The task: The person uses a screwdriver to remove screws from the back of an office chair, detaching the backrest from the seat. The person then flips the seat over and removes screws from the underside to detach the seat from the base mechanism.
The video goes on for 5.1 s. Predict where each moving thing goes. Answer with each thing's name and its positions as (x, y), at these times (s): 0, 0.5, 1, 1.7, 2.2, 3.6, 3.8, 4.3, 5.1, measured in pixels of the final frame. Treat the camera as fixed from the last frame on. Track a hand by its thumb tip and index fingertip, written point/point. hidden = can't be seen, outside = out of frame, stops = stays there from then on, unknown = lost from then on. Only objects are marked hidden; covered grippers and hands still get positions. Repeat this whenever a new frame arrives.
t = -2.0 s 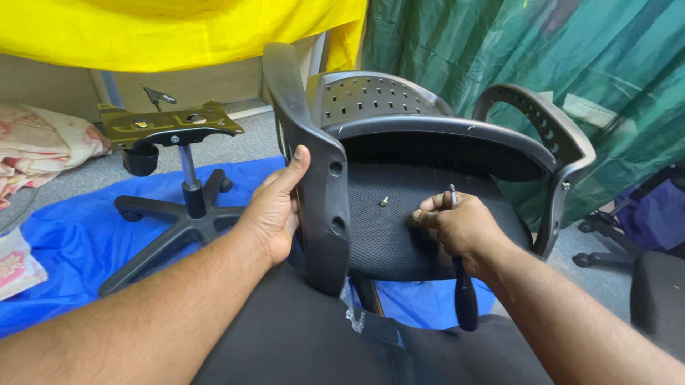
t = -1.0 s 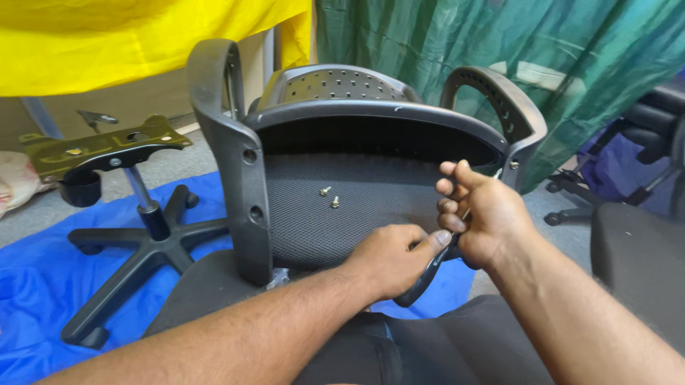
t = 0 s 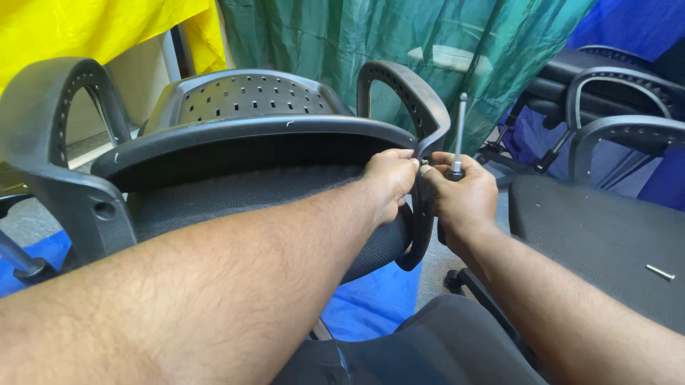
black-handled screwdriver: (455, 176) (451, 177) (367, 209) (463, 222) (451, 221) (348, 212) (352, 213) (355, 212) (340, 212)
small metal screw: (422, 161) (418, 164) (369, 181) (282, 211) (282, 211) (282, 211) (282, 211) (282, 211) hidden
small metal screw: (417, 204) (417, 204) (417, 204) (417, 204) (422, 209) (298, 228) (298, 228) (298, 228) (285, 220)
left hand: (418, 162)/(418, 154) (416, 162)/(420, 155) (332, 193)/(332, 201) (413, 210)/(406, 194) (420, 209)/(421, 200) (285, 206)/(279, 196) (317, 205)/(289, 191) (305, 220)/(262, 180) (282, 188)/(281, 194)
right hand: (424, 169)/(432, 161) (421, 169)/(427, 169) (341, 211)/(342, 200) (434, 214)/(440, 200) (425, 214)/(430, 206) (321, 218)/(324, 211) (324, 216)/(326, 209) (331, 211)/(330, 203) (313, 213)/(312, 211)

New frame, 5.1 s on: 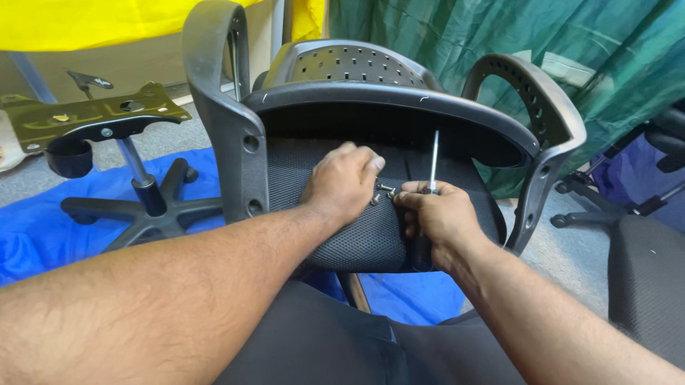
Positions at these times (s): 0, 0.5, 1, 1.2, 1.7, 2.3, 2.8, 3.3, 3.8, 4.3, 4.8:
black-handled screwdriver: (429, 200) (364, 191) (340, 202) (340, 207) (343, 206) (345, 204) (346, 205) (354, 208) (364, 215) (380, 213) (560, 250)
small metal screws: (382, 192) (375, 184) (370, 179) (379, 184) (394, 193) (394, 188) hidden hidden hidden (476, 164) (640, 201)
left hand: (376, 161)/(370, 168) (355, 144)/(364, 169) (346, 153)/(352, 184) (348, 157)/(352, 187) (349, 158)/(353, 188) (350, 156)/(356, 186) (352, 156)/(356, 186) (362, 159)/(359, 187) (377, 164)/(371, 189) (394, 162)/(394, 194) (592, 188)/(588, 209)
right hand: (400, 194)/(400, 192) (358, 194)/(362, 186) (379, 191)/(368, 183) (380, 192)/(373, 187) (390, 204)/(377, 191) (385, 208)/(370, 177) (378, 202)/(372, 191) (385, 201)/(381, 196) (390, 193)/(390, 194) (475, 152)/(463, 149) (615, 188)/(608, 177)

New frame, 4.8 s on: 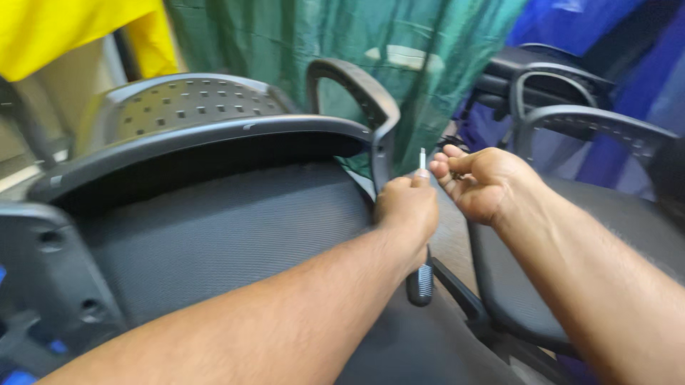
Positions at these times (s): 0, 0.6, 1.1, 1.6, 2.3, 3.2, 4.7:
black-handled screwdriver: (421, 230) (498, 323) (496, 329) (486, 325) (352, 203) (305, 227) (213, 263)
black perforated chair backrest: (203, 130) (203, 130) (203, 130) (203, 130) (203, 130) (225, 116) hidden
small metal screws: (458, 173) (552, 227) (602, 256) (601, 259) (597, 267) hidden hidden
left hand: (425, 171)/(432, 189) (520, 282)/(519, 289) (521, 294)/(521, 303) (515, 281)/(514, 293) (324, 134)/(324, 168) (228, 91)/(240, 106) outside
right hand: (451, 162)/(445, 154) (585, 220)/(574, 214) (607, 264)/(610, 256) (597, 248)/(616, 230) (336, 185)/(334, 220) (280, 229)/(282, 242) (189, 279)/(208, 262)

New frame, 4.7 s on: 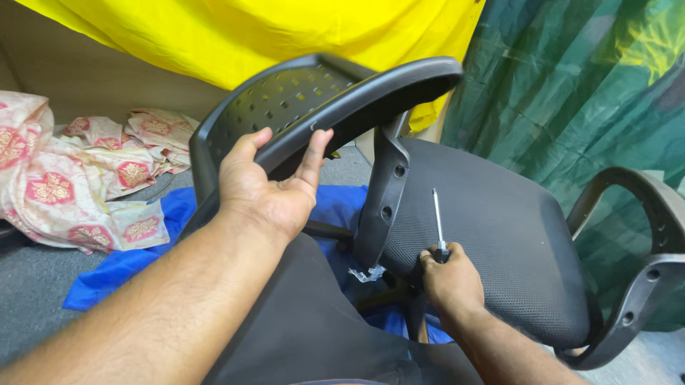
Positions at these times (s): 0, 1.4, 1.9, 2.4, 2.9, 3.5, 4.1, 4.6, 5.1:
black-handled screwdriver: (441, 255) (431, 254) (427, 259) (446, 267) (494, 292) (606, 330) (605, 332) (543, 299) (507, 267)
black perforated chair backrest: (300, 123) (216, 210) (137, 218) stops
black office chair seat with armrests: (487, 235) (487, 235) (487, 235) (470, 233) (483, 237) (454, 225) (454, 227) (500, 231) (531, 240)
left hand: (267, 126)/(294, 129) (269, 236)/(238, 204) (311, 221)/(299, 200) (398, 210)/(357, 181) (428, 239)/(401, 239) (494, 325)/(488, 313) (479, 246)/(480, 259) (461, 197)/(448, 227) (473, 259)/(447, 259)
right hand: (423, 253)/(435, 252) (411, 257)/(425, 244) (410, 258)/(427, 245) (423, 261)/(426, 256) (473, 282)/(475, 291) (577, 319)/(591, 320) (582, 318)/(588, 333) (510, 269)/(531, 306) (477, 249)/(497, 276)

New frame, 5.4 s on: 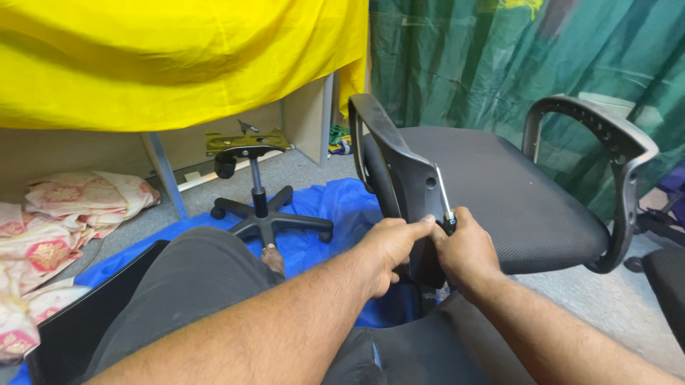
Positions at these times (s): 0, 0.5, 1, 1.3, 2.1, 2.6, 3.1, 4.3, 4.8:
black-handled screwdriver: (449, 221) (452, 210) (462, 208) (442, 217) (481, 249) (490, 247) (500, 231) hidden (496, 248)
black office chair seat with armrests: (482, 195) (484, 188) (489, 179) (488, 178) (484, 188) (484, 188) (491, 178) (444, 186) (448, 181)
left hand: (431, 220)/(410, 228) (426, 226)/(402, 230) (446, 198)/(416, 203) (429, 180)/(402, 188) (456, 244)/(466, 198) (436, 227)/(463, 187) (439, 221)/(460, 174) (457, 216)/(484, 159) (468, 191)/(479, 145)
right hand: (428, 224)/(450, 225) (429, 212)/(453, 218) (442, 206)/(464, 200) (419, 214)/(426, 203) (482, 217)/(469, 231) (498, 212)/(480, 221) (491, 205)/(486, 213) (452, 272)/(438, 273) (459, 253)/(446, 254)

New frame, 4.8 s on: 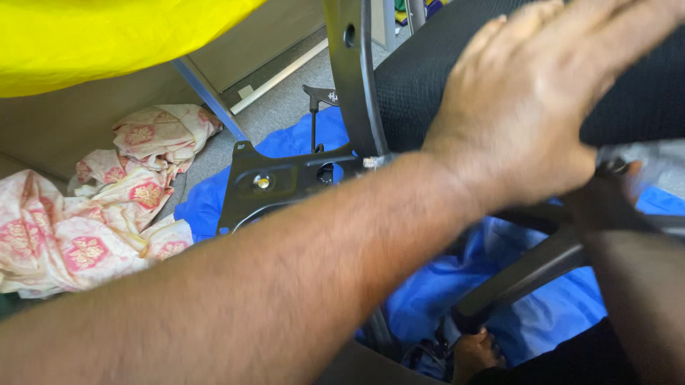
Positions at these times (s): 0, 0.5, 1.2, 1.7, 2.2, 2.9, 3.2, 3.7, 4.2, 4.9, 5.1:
black-handled screwdriver: (610, 171) outside outside outside outside (367, 192) (369, 295) (491, 337) (395, 192) (473, 244) (476, 202)
black office chair seat with armrests: (535, 75) outside (363, 158) (343, 217) (337, 210) (259, 224) (255, 235) (271, 213) (263, 231) (286, 228) (288, 234)
clear plastic scrap: hidden hidden (289, 205) (289, 205) (289, 205) (289, 205) (304, 331) (339, 351) hidden hidden hidden
left hand: (599, 126)/(657, 13) (577, 3)/outside (404, 237)/(384, 231) (474, 311)/(446, 302) (415, 276)/(421, 284) (249, 292)/(173, 304) (223, 281)/(112, 266) (256, 256)/(247, 226) (251, 265)/(243, 240) (258, 238)/(241, 233) (260, 242)/(243, 241)
right hand: (545, 180)/(523, 183) (595, 3)/(552, 34) outside outside outside (334, 205)/(349, 178) (317, 321)/(319, 283) (353, 271)/(368, 293) (369, 205)/(385, 159) (428, 291)/(442, 262) (440, 256)/(450, 231)

